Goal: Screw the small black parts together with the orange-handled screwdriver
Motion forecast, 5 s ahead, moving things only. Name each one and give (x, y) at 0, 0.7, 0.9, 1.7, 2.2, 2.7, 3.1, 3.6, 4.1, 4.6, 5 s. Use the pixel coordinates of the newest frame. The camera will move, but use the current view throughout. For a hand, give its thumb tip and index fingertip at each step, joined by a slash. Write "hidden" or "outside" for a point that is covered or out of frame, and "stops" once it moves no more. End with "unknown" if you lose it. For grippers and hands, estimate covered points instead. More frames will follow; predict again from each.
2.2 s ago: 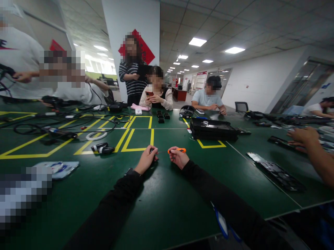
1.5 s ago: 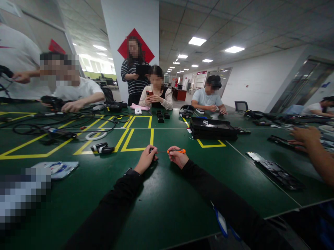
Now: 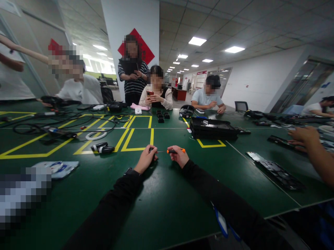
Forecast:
left hand: (157, 149)/(156, 150) (151, 146)/(156, 151) (151, 145)/(153, 150) (159, 150)/(155, 152) stops
right hand: (174, 147)/(170, 150) (173, 149)/(172, 150) (170, 156)/(170, 155) (170, 157)/(168, 155) (169, 158)/(168, 155) (169, 157)/(168, 155) (170, 155)/(169, 156) stops

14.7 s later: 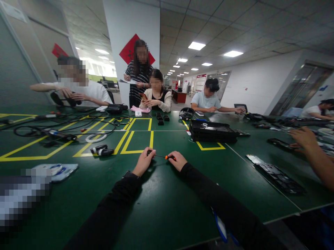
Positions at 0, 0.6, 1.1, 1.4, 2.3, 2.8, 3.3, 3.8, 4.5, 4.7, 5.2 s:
small black plastic part: (149, 153) (150, 153) (151, 158) (151, 157) (155, 156) (154, 155) (162, 160) (161, 160) (161, 164) (171, 155) (179, 152)
left hand: (155, 151)/(155, 153) (156, 152)/(155, 153) (152, 148)/(155, 153) (154, 150)/(155, 153) (162, 159)/(160, 156) (158, 153)/(158, 151) (161, 153)/(167, 154) (156, 152)/(167, 159) (158, 151)/(166, 158) (161, 153)/(161, 156) (166, 165)/(163, 165)
right hand: (170, 159)/(168, 158) (169, 160)/(168, 157) (169, 160)/(168, 157) (170, 160)/(169, 157) (170, 162)/(171, 159) (168, 162)/(169, 154) (161, 169)/(161, 151) (160, 170)/(161, 149) (161, 170)/(159, 155) (166, 159)/(169, 150) (175, 153)/(177, 150)

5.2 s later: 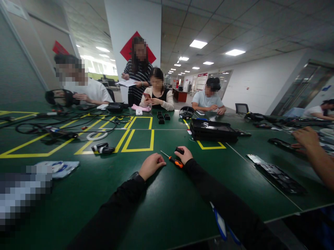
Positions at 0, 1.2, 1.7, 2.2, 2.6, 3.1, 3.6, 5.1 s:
small black plastic part: (180, 151) (179, 151) (181, 151) (180, 152) (184, 148) (232, 153) (235, 155) (232, 153)
left hand: (167, 164)/(164, 163) (166, 159)/(162, 161) (166, 161)/(162, 162) (163, 158)/(165, 158) (163, 157)/(162, 161) (164, 161)/(165, 162) (166, 154)/(169, 159) (174, 166)/(173, 157)
right hand: (176, 152)/(178, 149) (181, 155)/(175, 150) (181, 154)/(179, 149) (182, 156)/(180, 149) (185, 151)/(186, 147) (232, 154)/(232, 150) (192, 151)/(191, 149) (234, 152)/(232, 150)

